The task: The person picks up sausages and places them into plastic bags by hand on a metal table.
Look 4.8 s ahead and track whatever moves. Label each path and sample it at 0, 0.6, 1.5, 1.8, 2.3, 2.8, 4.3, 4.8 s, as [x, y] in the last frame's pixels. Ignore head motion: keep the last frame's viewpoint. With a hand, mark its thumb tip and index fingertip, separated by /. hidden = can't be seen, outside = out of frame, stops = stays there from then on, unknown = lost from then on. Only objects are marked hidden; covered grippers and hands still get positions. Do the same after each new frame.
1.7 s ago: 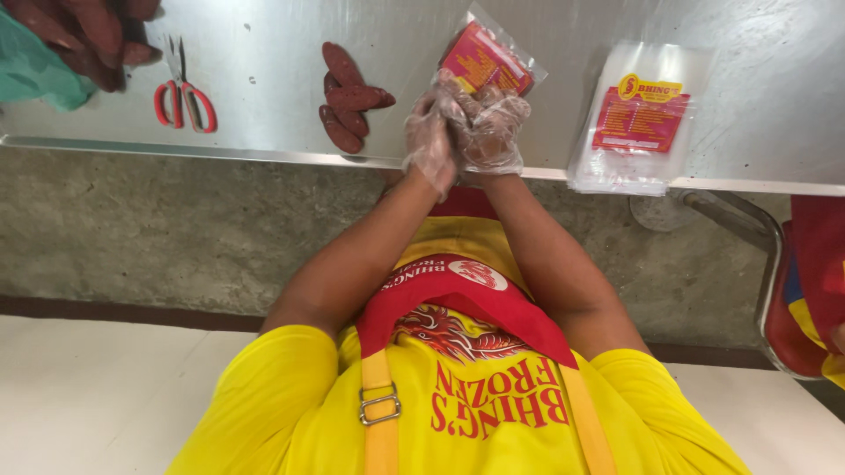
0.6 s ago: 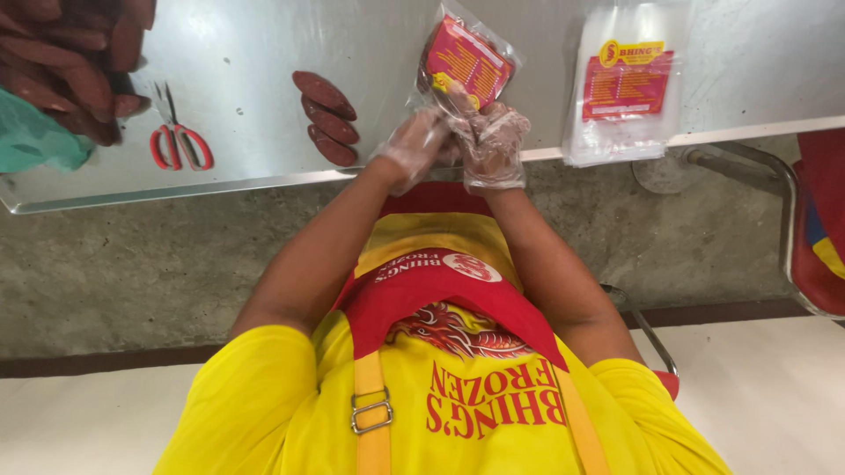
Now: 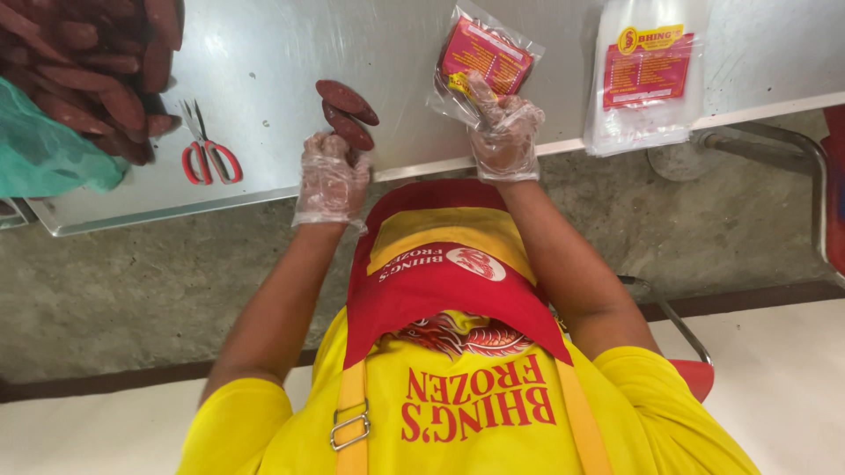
printed plastic bag of sausages: [483, 66] [486, 58] [492, 59] [490, 58] [463, 55] [475, 54] [464, 65] [493, 78]
dark red sausage slice: [346, 153] [408, 162] hidden hidden hidden hidden hidden hidden
dark red sausage slice: [346, 102] [346, 102] [365, 103] [387, 95] hidden hidden hidden hidden
dark red sausage slice: [347, 127] [347, 127] [347, 127] [347, 127] [347, 127] [321, 108] hidden hidden
left hand: [366, 163]/[352, 148] [387, 159]/[386, 156] [362, 102]/[368, 88] [391, 98]/[385, 75] [456, 115]/[456, 108] [342, 132]/[305, 102] [452, 107]/[459, 75] [466, 87]/[475, 65]
right hand: [475, 117]/[472, 79] [465, 111]/[467, 82] [494, 120]/[492, 70] [479, 115]/[484, 78] [453, 120]/[450, 86] [454, 112]/[461, 70] [503, 105]/[485, 70] [519, 87]/[512, 57]

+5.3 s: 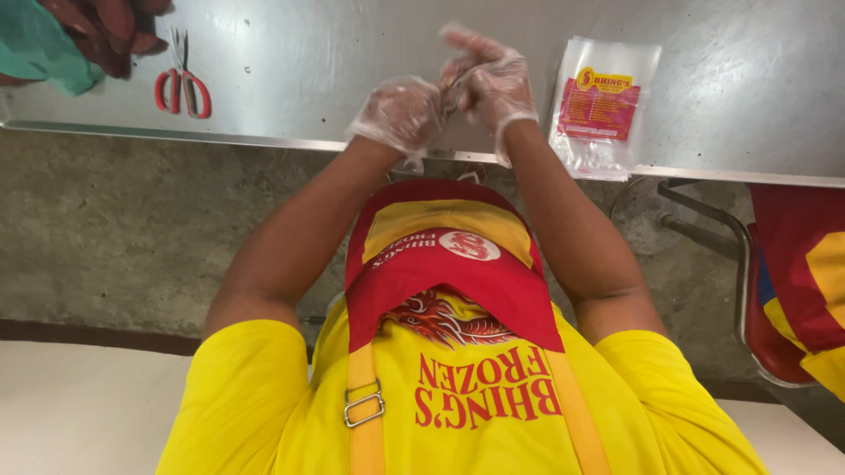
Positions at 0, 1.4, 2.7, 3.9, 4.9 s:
printed plastic bag of sausages: [452, 98] [408, 67] [671, 8] hidden hidden
left hand: [459, 101]/[433, 105] [391, 98]/[403, 84] [685, 8]/outside outside outside
right hand: [471, 75]/[466, 30] [412, 89]/[403, 66] outside outside outside

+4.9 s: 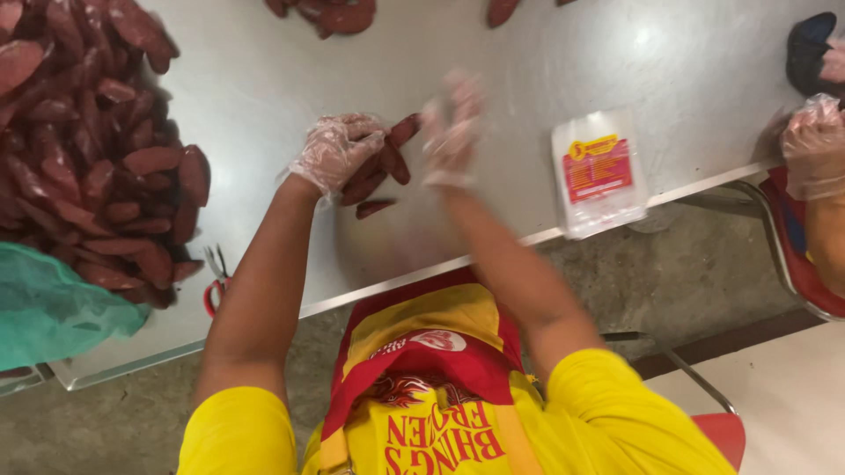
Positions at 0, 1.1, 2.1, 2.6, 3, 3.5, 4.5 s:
clear plastic bag with red and yellow label: hidden hidden [524, 277] [515, 265] [427, 295] [424, 331] [422, 349]
small bunch of sausage slices: [375, 161] [336, 366] [327, 373] stops
left hand: [377, 137]/[382, 129] [386, 325]/[402, 297] [515, 294]/[510, 295] [469, 254]/[470, 245] [386, 290]/[382, 300] [457, 360]/[392, 339] [413, 373]/[403, 350]
right hand: [432, 111]/[463, 81] [565, 267]/[566, 259] [594, 274]/[592, 271] [545, 283]/[534, 272] [455, 282]/[456, 272] [428, 319]/[439, 306] [426, 364]/[421, 353]

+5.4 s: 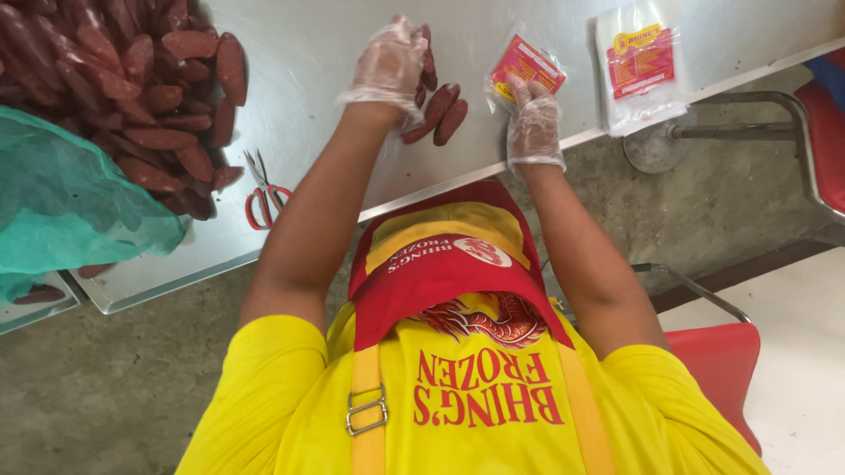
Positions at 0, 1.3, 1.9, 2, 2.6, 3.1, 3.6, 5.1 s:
clear plastic bag with red and yellow label: [526, 73] [493, 87] [516, 82] [521, 82] [512, 93] [495, 98] [505, 104] [522, 104]
dark red sausage slice: [450, 121] [457, 114] [469, 127] [482, 124] [525, 155] hidden hidden hidden
left hand: [426, 45]/[422, 53] [422, 145]/[415, 126] [443, 138]/[446, 110] [451, 147]/[458, 111] [463, 172]/[462, 165] [469, 129]/[473, 136] [393, 163]/[386, 151] [396, 144]/[377, 123]
right hand: [522, 107]/[510, 77] [483, 121]/[472, 88] [508, 117]/[508, 86] [513, 114]/[512, 83] [507, 131]/[506, 88] [488, 146]/[481, 112] [504, 133]/[513, 100] [542, 118]/[532, 120]

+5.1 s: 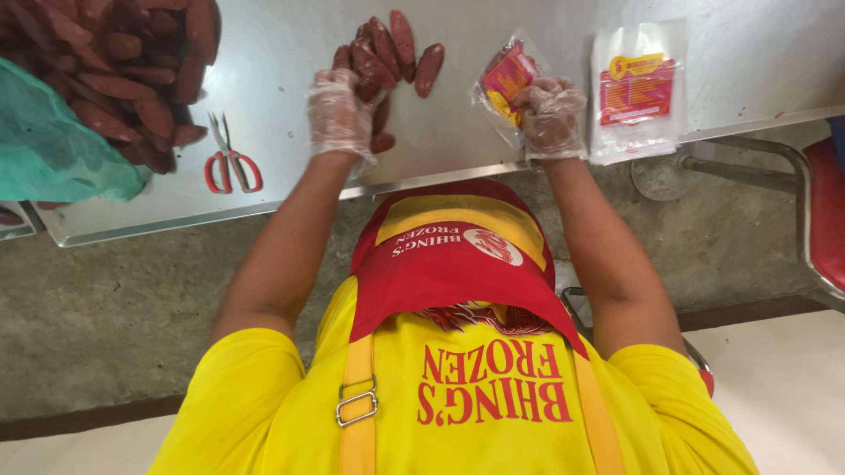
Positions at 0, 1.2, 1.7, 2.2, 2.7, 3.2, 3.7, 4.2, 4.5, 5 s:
clear plastic bag with red and yellow label: [511, 83] [476, 72] [441, 83] [442, 90] [439, 80] [433, 79] [428, 82] [450, 87] [466, 81] [456, 78]
dark red sausage slice: [379, 142] [379, 142] [379, 142] [379, 142] [215, 123] [202, 126] hidden hidden hidden hidden
dark red sausage slice: [382, 115] [382, 115] [382, 115] [382, 115] [382, 115] [382, 115] [382, 115] [294, 147] [336, 133] hidden
left hand: [373, 100]/[356, 73] [446, 129]/[448, 131] [416, 138]/[414, 126] [400, 155]/[404, 129] [286, 155]/[279, 134] [265, 150]/[246, 153] [398, 118]/[399, 115] [324, 165]/[325, 153] [355, 151]/[340, 145] [409, 101]/[402, 93]
right hand: [529, 104]/[518, 103] [502, 104]/[493, 102] [394, 116]/[377, 89] [432, 65]/[420, 40] [394, 110]/[426, 66] [418, 120]/[419, 84] [403, 125]/[400, 97] [419, 116]/[426, 87] [431, 112]/[436, 89] [423, 115]/[426, 89]

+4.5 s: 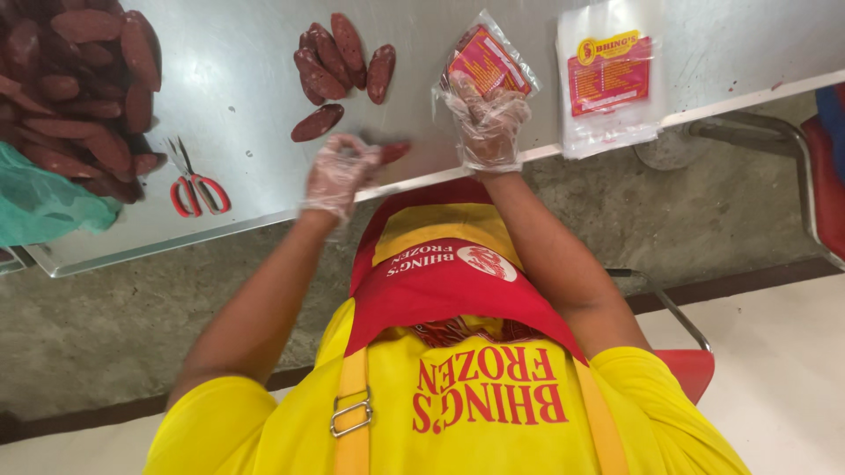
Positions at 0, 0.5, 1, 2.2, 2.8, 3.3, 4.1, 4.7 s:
clear plastic bag with red and yellow label: [487, 66] [478, 65] [467, 67] [453, 65] [425, 60] [459, 59] [449, 56] [425, 63]
dark red sausage slice: [317, 123] [317, 123] [317, 123] [317, 123] [317, 123] [254, 65] hidden hidden
dark red sausage slice: [380, 73] [380, 73] [380, 73] [346, 87] hidden hidden hidden hidden
dark red sausage slice: [319, 75] [319, 75] [305, 94] hidden hidden hidden hidden hidden
dark red sausage slice: hidden hidden hidden hidden outside outside [289, 56] hidden
left hand: [379, 152]/[363, 147] [430, 94]/[421, 86] [309, 111]/[304, 105] [339, 97]/[339, 90] [393, 97]/[400, 90] [280, 121]/[287, 95] [296, 103]/[297, 89] [415, 109]/[411, 108]
right hand: [452, 102]/[457, 78] [445, 107]/[447, 80] [458, 116]/[473, 76] [425, 105]/[428, 79] [402, 116]/[391, 82] [444, 102]/[445, 58] [426, 110]/[432, 73] [404, 114]/[404, 87]

